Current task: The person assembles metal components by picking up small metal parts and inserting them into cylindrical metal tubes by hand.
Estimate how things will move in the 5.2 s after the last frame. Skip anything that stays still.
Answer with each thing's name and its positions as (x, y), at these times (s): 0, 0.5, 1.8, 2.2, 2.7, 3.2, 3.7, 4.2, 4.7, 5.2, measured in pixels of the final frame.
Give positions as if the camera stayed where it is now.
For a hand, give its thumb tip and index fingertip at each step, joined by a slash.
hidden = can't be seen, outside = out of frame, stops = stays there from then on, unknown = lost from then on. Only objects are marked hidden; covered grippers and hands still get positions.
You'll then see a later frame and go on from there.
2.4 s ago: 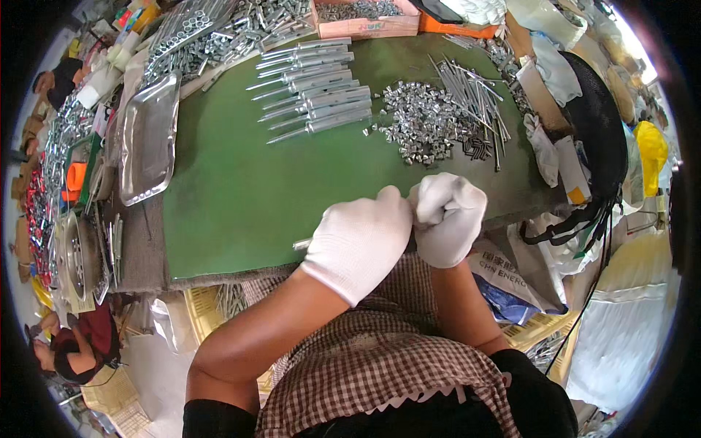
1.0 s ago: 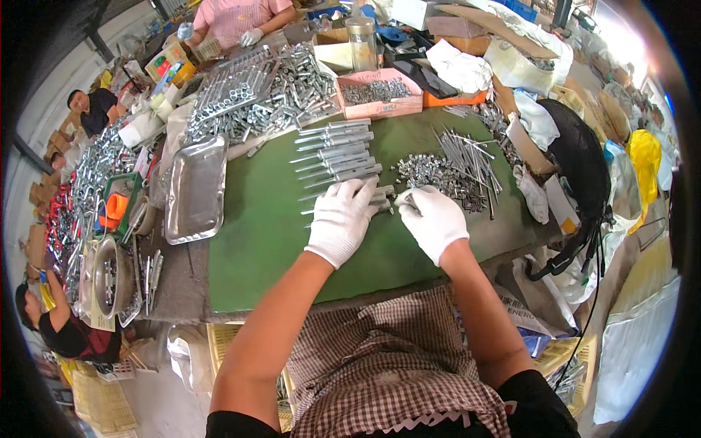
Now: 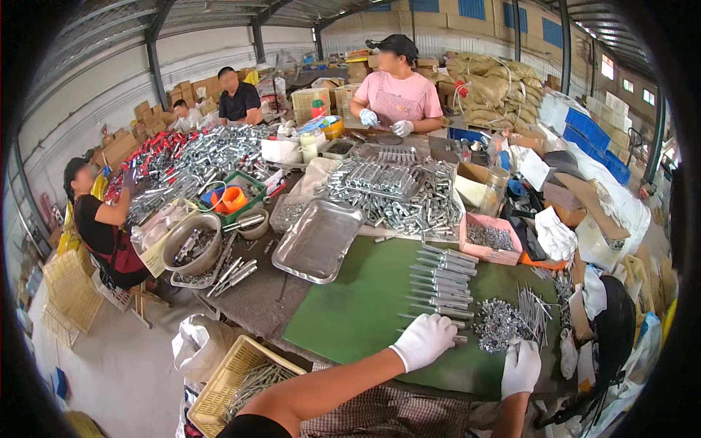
metal tube with rod: (437, 336) (444, 363) (464, 370) (458, 366) (451, 373) (446, 374) stops
small dark metal hand tool: hidden hidden (496, 379) (488, 372) (486, 382) (503, 368) (481, 380) (502, 370) (504, 370) (481, 385)
left hand: (449, 343)/(445, 336) (451, 370)/(448, 362) (458, 388)/(465, 369) (449, 377)/(456, 361) (443, 378)/(461, 372) (449, 380)/(460, 374) (450, 379)/(457, 372) (449, 382)/(456, 374) stops
right hand: (511, 350)/(515, 346) (482, 363)/(466, 359) (471, 376)/(476, 356) (484, 364)/(467, 361) (468, 381)/(471, 376) (492, 367)/(493, 360) (474, 378)/(477, 375) (490, 365)/(492, 361) (495, 369)/(497, 365) (473, 386)/(478, 382)

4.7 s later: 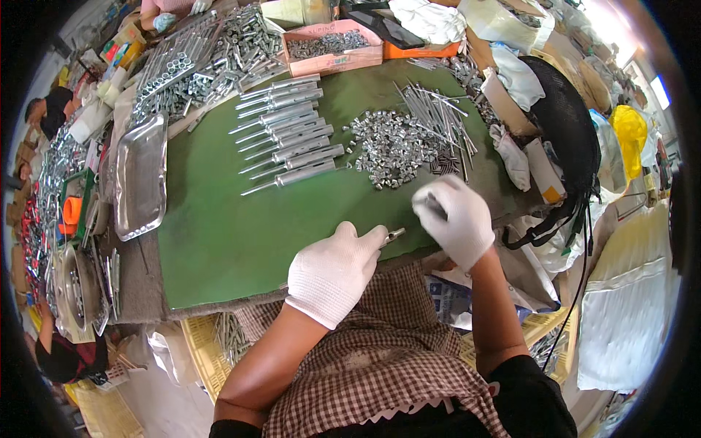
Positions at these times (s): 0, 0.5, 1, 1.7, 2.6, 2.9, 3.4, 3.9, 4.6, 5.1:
metal tube with rod: (353, 253) (354, 254) (352, 255) (250, 324) hidden hidden hidden hidden hidden hidden
metal tube with rod: (298, 174) (298, 174) (298, 174) (298, 174) (316, 227) (337, 246) (327, 258) (328, 255) (358, 256) (357, 257)
small dark metal hand tool: (435, 206) (412, 237) (435, 198) (432, 202) (400, 215) (397, 224) (378, 195) (363, 188) (426, 183) (428, 194)
left hand: (373, 251)/(376, 237) (373, 252)/(378, 235) (373, 252)/(382, 230) (264, 327)/(252, 311) (332, 228)/(338, 211) (347, 258)/(352, 231) (344, 251)/(352, 237) (345, 250)/(350, 237) (373, 252)/(379, 240) (372, 252)/(379, 240)
right hand: (421, 208)/(422, 203) (403, 241)/(406, 234) (460, 169)/(431, 215) (434, 193)/(417, 194) (398, 208)/(377, 211) (385, 226)/(376, 232) (373, 197)/(369, 188) (361, 192)/(356, 185) (416, 184)/(419, 178) (421, 195)/(427, 189)

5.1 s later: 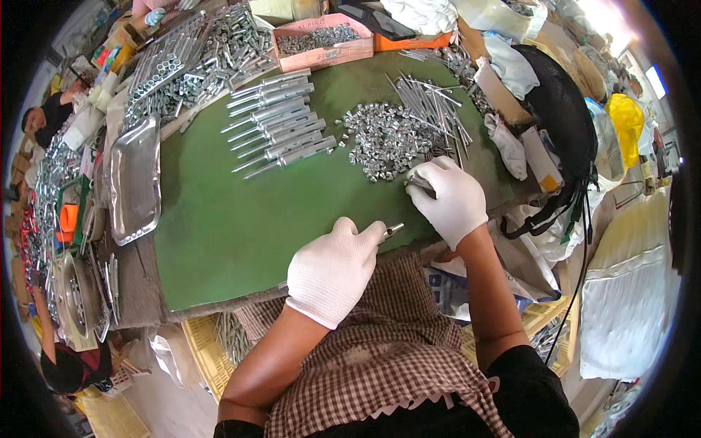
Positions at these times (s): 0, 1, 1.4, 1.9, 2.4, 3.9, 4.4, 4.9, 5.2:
metal tube with rod: (353, 251) (350, 251) (349, 249) (345, 239) hidden hidden hidden hidden hidden
metal tube with rod: (300, 152) (300, 152) (300, 152) (300, 152) (300, 152) (356, 236) (357, 251) stops
small dark metal hand tool: (423, 185) (410, 233) (437, 193) (433, 207) (413, 212) (415, 217) (436, 163) (413, 229) (435, 183)
left hand: (368, 245)/(374, 233) (370, 249)/(380, 224) (372, 249)/(381, 226) (374, 230)/(372, 228) (252, 300)/(245, 277) (350, 242)/(368, 223) (370, 250)/(378, 235) stops
right hand: (415, 186)/(421, 180) (404, 236)/(405, 228) (458, 165)/(435, 211) (450, 181)/(426, 227) (424, 182)/(397, 170) (398, 223)/(395, 219) (429, 158)/(432, 153) (397, 239)/(402, 227) (421, 181)/(418, 170)

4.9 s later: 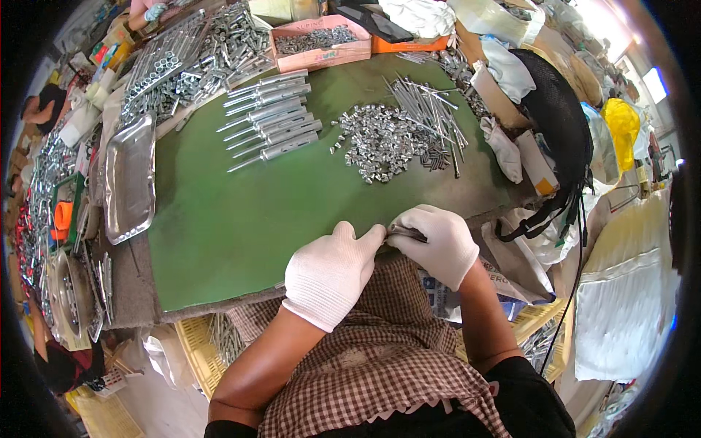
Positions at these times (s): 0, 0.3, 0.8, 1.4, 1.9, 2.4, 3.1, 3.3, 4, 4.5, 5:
metal tube with rod: (347, 251) (350, 252) (346, 254) (345, 253) (345, 253) (348, 251) (335, 260) (225, 350) hidden hidden hidden
metal tube with rod: (284, 148) (284, 148) (284, 148) (284, 148) (284, 148) (284, 148) (284, 148) (284, 148) (277, 171) (339, 236) (341, 249)
small dark metal hand tool: (409, 232) (430, 186) (420, 224) (408, 234) (388, 243) (444, 188) (436, 193) (413, 203) (412, 228) (395, 218) (412, 180)
left hand: (366, 251)/(372, 236) (367, 249)/(373, 235) (369, 249)/(373, 234) (369, 254)/(379, 227) (364, 253)/(374, 231) (367, 252)/(380, 226) (351, 252)/(345, 237) (244, 340)/(233, 322) (288, 177)/(281, 164) (344, 247)/(350, 220) (357, 247)/(367, 234)
right hand: (392, 242)/(397, 230) (416, 184)/(413, 173) (403, 228)/(403, 223) (398, 238)/(406, 230) (400, 251)/(402, 237) (441, 179)/(418, 197) (457, 170)/(429, 206) (421, 186)/(400, 179) (419, 190)/(390, 186) (379, 221)/(379, 235) (395, 182)/(399, 175)

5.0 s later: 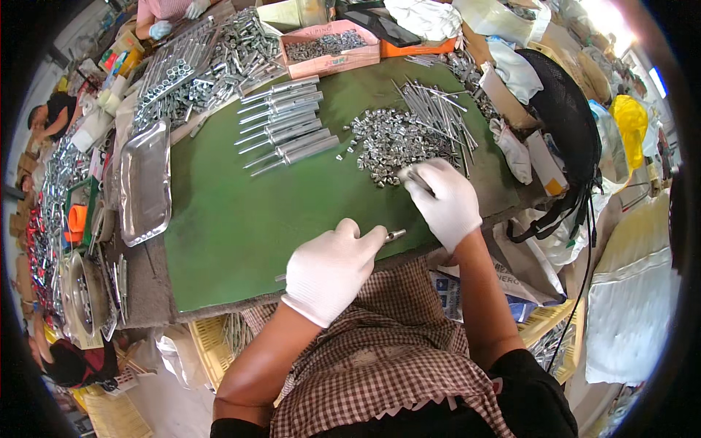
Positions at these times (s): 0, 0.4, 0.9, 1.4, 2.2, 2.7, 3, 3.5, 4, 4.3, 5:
small dark metal hand tool: (422, 183) (417, 194) (429, 194) (420, 182) (405, 188) (418, 217) (419, 226) (413, 230) (445, 194) (429, 211) (422, 213)
left hand: (369, 249)/(378, 236) (372, 247)/(380, 232) (373, 249)/(379, 236) (372, 249)/(378, 237) (373, 248)/(381, 233) (376, 247)/(383, 233) (374, 249)/(383, 232) (377, 249)/(388, 231) (380, 249)/(387, 228) (379, 247)/(377, 236) (268, 309)/(261, 294)
right hand: (406, 185)/(409, 178) (406, 195)/(406, 183) (414, 195)/(414, 186) (412, 186)/(411, 179) (399, 195)/(400, 184) (412, 217)/(405, 211) (410, 231)/(402, 223) (408, 235)/(404, 225) (465, 166)/(443, 206) (435, 185)/(414, 230) (431, 185)/(406, 176)

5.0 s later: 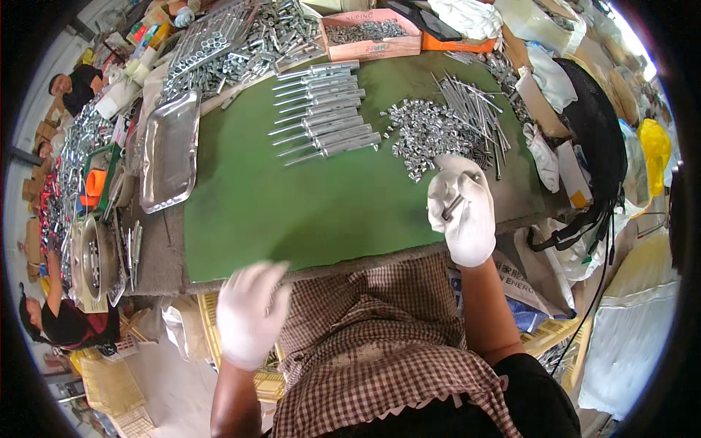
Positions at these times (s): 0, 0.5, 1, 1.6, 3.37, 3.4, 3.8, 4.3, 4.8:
metal tube with rod: (343, 146) (364, 162) (378, 214) (382, 224) (377, 233) stops
small dark metal hand tool: (451, 206) (450, 213) (445, 201) (445, 211) (450, 200) (453, 196) (440, 214) (434, 219) (429, 224)
left hand: (285, 288)/(280, 271) (375, 163)/(367, 151) (386, 228)/(392, 197) (382, 228)/(398, 212) (398, 232)/(405, 217) (398, 231)/(405, 216) (397, 232)/(402, 220) (398, 231)/(405, 218) (395, 236)/(404, 219)
right hand: (463, 178)/(439, 167) (453, 183)/(429, 176) (438, 195)/(414, 199) (422, 219)/(423, 211) (434, 202)/(428, 191) (437, 196)/(431, 185) (428, 218)/(425, 209) (403, 169)/(399, 163) (423, 228)/(429, 217)

